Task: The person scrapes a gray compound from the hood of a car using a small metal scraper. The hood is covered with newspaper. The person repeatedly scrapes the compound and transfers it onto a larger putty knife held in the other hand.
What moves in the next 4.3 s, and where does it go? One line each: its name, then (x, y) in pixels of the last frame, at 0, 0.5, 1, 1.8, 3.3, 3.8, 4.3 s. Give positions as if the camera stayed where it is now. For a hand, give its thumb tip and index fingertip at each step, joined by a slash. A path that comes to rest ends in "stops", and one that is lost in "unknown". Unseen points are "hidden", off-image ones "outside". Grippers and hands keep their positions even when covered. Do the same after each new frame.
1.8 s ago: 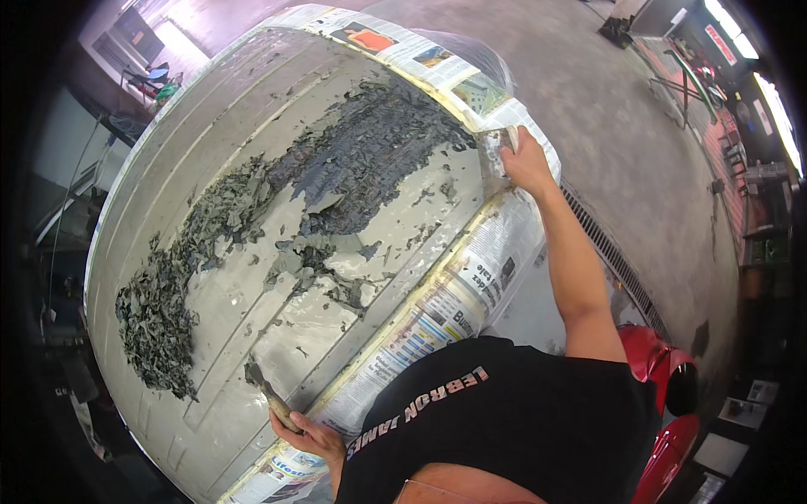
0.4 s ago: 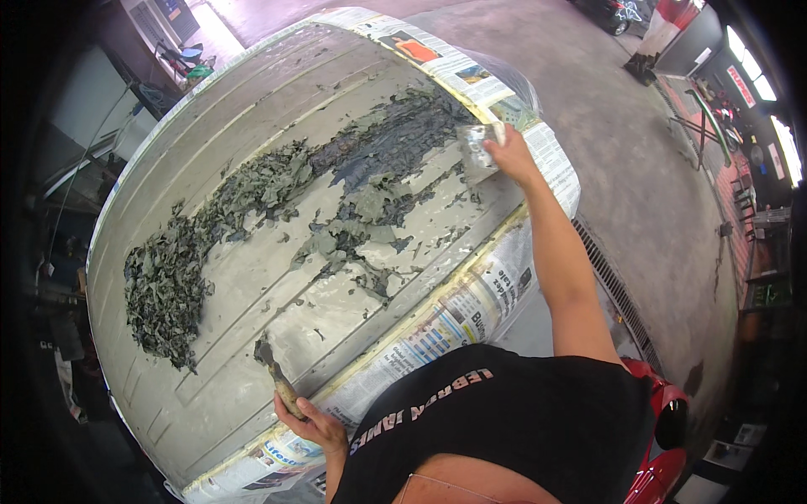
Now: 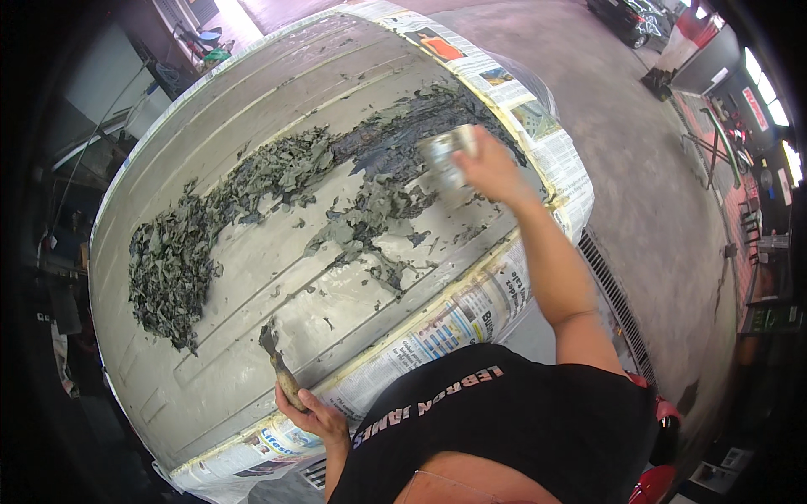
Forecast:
wide white-handled putty knife: (446, 161) (396, 189) (476, 171) (416, 206) (522, 192) (464, 186) (498, 188)
right hand: (457, 153)/(467, 135) (405, 182)/(413, 165) (481, 165)/(481, 156) (423, 199)/(436, 185) (529, 183)/(534, 179) (476, 177)/(490, 171) (509, 180)/(507, 169)

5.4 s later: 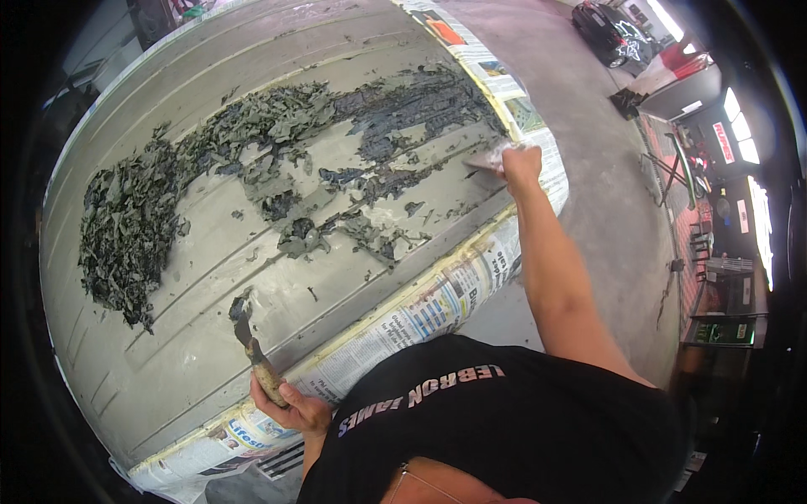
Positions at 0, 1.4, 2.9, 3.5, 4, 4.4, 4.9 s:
wide white-handled putty knife: (494, 160) (472, 181) (450, 204) (453, 177) (439, 147) (353, 198) (454, 213)
left hand: (279, 389)/(252, 375) (274, 373)/(248, 359) (279, 383)/(252, 368) stops
right hand: (511, 155)/(512, 152) (485, 173)/(493, 168) (458, 185)/(468, 178) (463, 168)/(466, 159) (441, 141)/(443, 131) (352, 186)/(363, 169) (464, 204)/(468, 194)

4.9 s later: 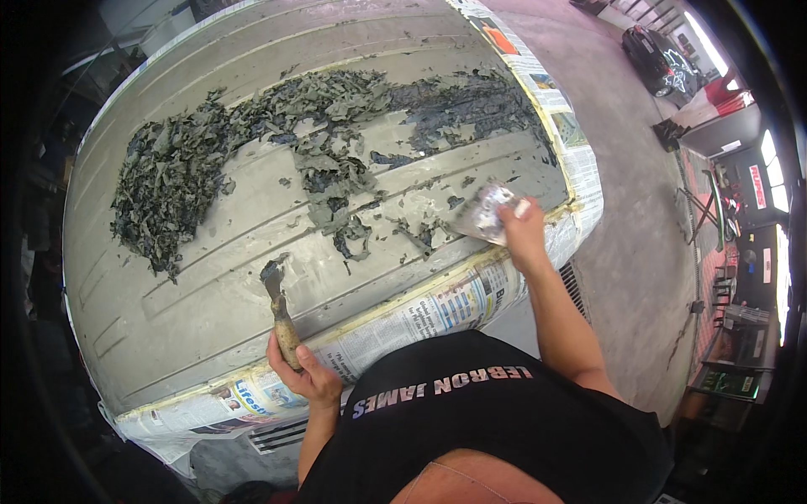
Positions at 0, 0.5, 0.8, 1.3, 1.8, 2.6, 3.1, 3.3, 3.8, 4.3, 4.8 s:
small wooden-handled scraper: (282, 318) (283, 318) (286, 316) (284, 315) (278, 313) (279, 128) (281, 147) (266, 149) (259, 165) (264, 188) (268, 206)
wide white-handled putty knife: (489, 213) (453, 197) (430, 191) (435, 181) (415, 124) (360, 137) (370, 92) (394, 84) (370, 146) (366, 144) (404, 116)
left hand: (297, 349)/(271, 332) (296, 349)/(274, 331) (298, 348)/(274, 328) (299, 348)/(275, 329) (291, 345)/(271, 326) (257, 130)/(263, 135) (264, 139)/(265, 155) (250, 152)/(250, 161) (235, 169)/(242, 178) (251, 193)/(249, 191) (266, 234)/(250, 209)
right hand: (500, 205)/(505, 196) (468, 196)/(484, 193) (446, 183)/(458, 170) (443, 173)/(451, 164) (411, 119)/(429, 92) (382, 140)/(381, 116) (392, 102)/(393, 78) (411, 97)/(415, 75) (398, 160)/(379, 149) (375, 133)/(376, 115) (414, 106)/(427, 87)

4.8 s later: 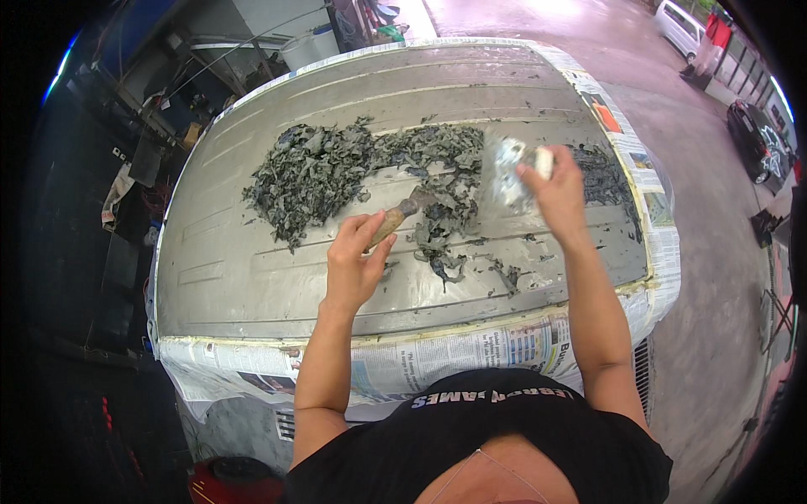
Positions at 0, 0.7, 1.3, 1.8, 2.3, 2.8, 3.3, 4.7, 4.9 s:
small wooden-handled scraper: (397, 215) (393, 232) (339, 320) (352, 318) (355, 319) (356, 321) (360, 318) stops
wide white-handled putty knife: (513, 174) (451, 175) (634, 214) (601, 292) (601, 287) (602, 269) (605, 245) (629, 276) (632, 259)
left hand: (389, 236)/(383, 213) (385, 259)/(388, 238) (346, 336)/(327, 321) (354, 333)/(338, 319) (360, 333)/(342, 320) stops
right hand: (521, 167)/(533, 154) (467, 180)/(459, 166) (642, 211)/(644, 198) (610, 290)/(612, 280) (610, 282)/(613, 275) (611, 263)/(613, 258) (616, 249)/(619, 244) (640, 272)/(640, 268) (643, 257)/(642, 253)

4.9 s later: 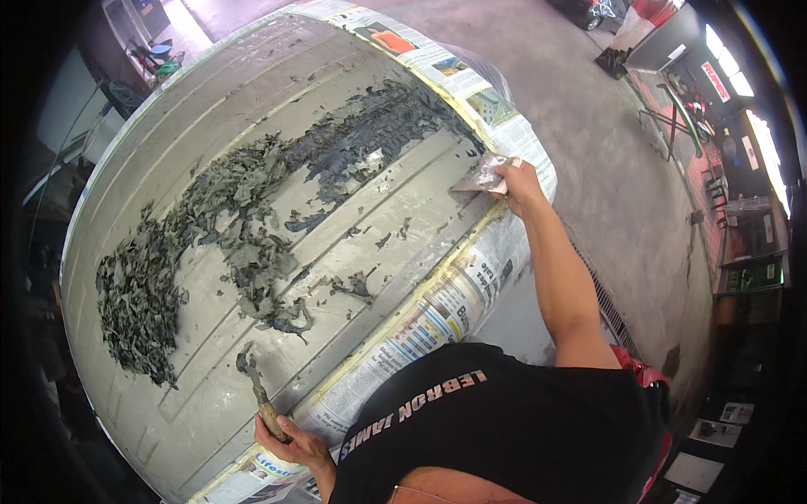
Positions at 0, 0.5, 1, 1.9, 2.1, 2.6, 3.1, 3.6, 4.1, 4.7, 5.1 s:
wide white-handled putty knife: (485, 175) (477, 164) (490, 184) (478, 174) (486, 172) (483, 171) (504, 182) (490, 174) (483, 174) (484, 180) (377, 192)
right hand: (497, 168)/(494, 163) (487, 160)/(485, 157) (494, 170)/(489, 164) (486, 165)/(483, 159) (496, 170)/(491, 163) (489, 165)/(483, 155) (506, 174)/(501, 165) (490, 169)/(485, 162) (483, 166)/(479, 160) (484, 169)/(481, 165) (378, 182)/(371, 178)

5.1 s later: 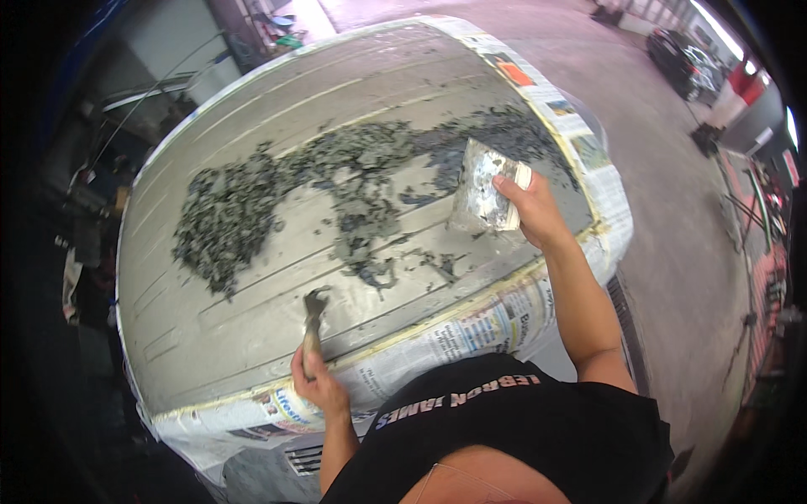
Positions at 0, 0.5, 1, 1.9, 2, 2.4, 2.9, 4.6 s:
small wooden-handled scraper: (311, 333) (305, 203) (316, 214) (249, 264) (215, 293) (356, 297) (369, 263) (593, 235)
wide white-handled putty knife: (488, 189) (365, 178) (379, 150) (440, 180) (456, 153) (404, 245) (372, 268) (361, 323)
left hand: (311, 353)/(304, 346) (279, 218)/(294, 217) (297, 221)/(302, 226) (250, 287)/(230, 270) (213, 318)/(211, 305) (353, 328)/(371, 304) (383, 298)/(381, 276) (366, 343)/(343, 343)
right hand: (492, 181)/(485, 177) (377, 186)/(381, 172) (383, 158)/(389, 147) (447, 163)/(452, 123) (467, 147)/(473, 106) (427, 243)/(425, 214) (431, 271)/(437, 245) (595, 244)/(595, 236)

